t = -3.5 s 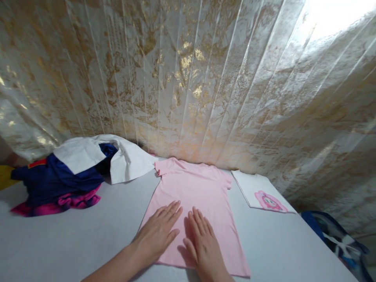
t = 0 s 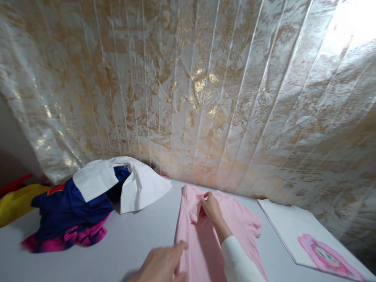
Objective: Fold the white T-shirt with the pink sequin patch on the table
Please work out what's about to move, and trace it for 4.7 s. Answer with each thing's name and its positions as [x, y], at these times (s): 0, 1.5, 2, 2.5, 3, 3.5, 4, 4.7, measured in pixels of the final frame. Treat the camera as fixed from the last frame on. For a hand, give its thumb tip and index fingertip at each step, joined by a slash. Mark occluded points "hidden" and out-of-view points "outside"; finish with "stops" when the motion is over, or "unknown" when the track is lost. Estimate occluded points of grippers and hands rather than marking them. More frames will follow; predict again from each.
light pink T-shirt: [219, 237] [222, 273] [224, 281] [224, 281] [222, 278] [221, 264] [217, 248] [217, 246]
left hand: [177, 269]/[187, 251] outside outside unknown
right hand: [200, 196]/[203, 195] outside outside outside outside outside [200, 202]/[201, 203] [202, 196]/[204, 196]

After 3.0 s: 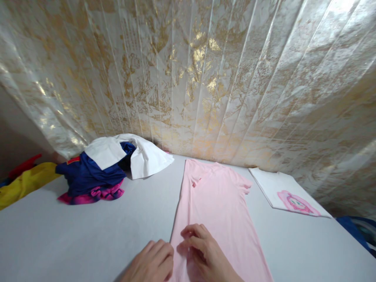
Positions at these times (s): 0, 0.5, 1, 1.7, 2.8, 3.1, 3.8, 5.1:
light pink T-shirt: [216, 212] [215, 207] [213, 200] [213, 199] [212, 199] [213, 199] [214, 209] [214, 216]
right hand: [194, 255]/[177, 254] [202, 235]/[192, 225] [199, 170]/[200, 171] [200, 166]/[202, 166] [200, 171]/[203, 166] [200, 175]/[201, 165] [201, 232]/[189, 225] [183, 249]/[174, 251]

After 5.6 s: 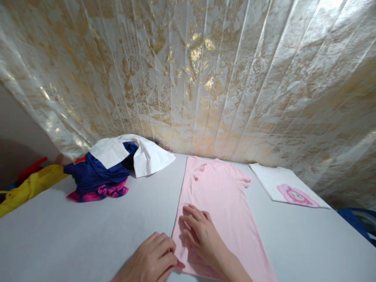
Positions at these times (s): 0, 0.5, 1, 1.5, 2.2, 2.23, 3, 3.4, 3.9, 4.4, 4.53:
light pink T-shirt: [216, 208] [214, 208] [216, 208] [217, 208] [216, 208] [216, 208] [218, 188] [217, 190] [216, 190] stops
left hand: [172, 263]/[176, 270] [176, 272]/[179, 273] [171, 263]/[170, 272] [176, 265]/[174, 271] [164, 247]/[170, 253] [163, 239]/[170, 244] [195, 171]/[196, 163] [192, 177]/[195, 170] [192, 182]/[195, 174] stops
right hand: [187, 231]/[178, 221] [179, 231]/[178, 209] [177, 240]/[174, 214] [179, 238]/[177, 210] [182, 239]/[173, 236] [182, 239]/[173, 237] [210, 187]/[208, 181] [196, 218]/[192, 220] [195, 220]/[191, 221] [190, 216]/[187, 219] [190, 216]/[187, 219]

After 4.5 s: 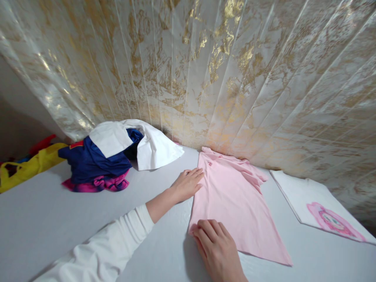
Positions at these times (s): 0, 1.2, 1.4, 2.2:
left hand: [201, 184]/[206, 175] [201, 183]/[206, 175] [197, 212]/[197, 207] [186, 232]/[189, 235]
right hand: [198, 231]/[193, 234] [196, 235]/[191, 236] [208, 229]/[200, 229] [206, 232]/[199, 236]

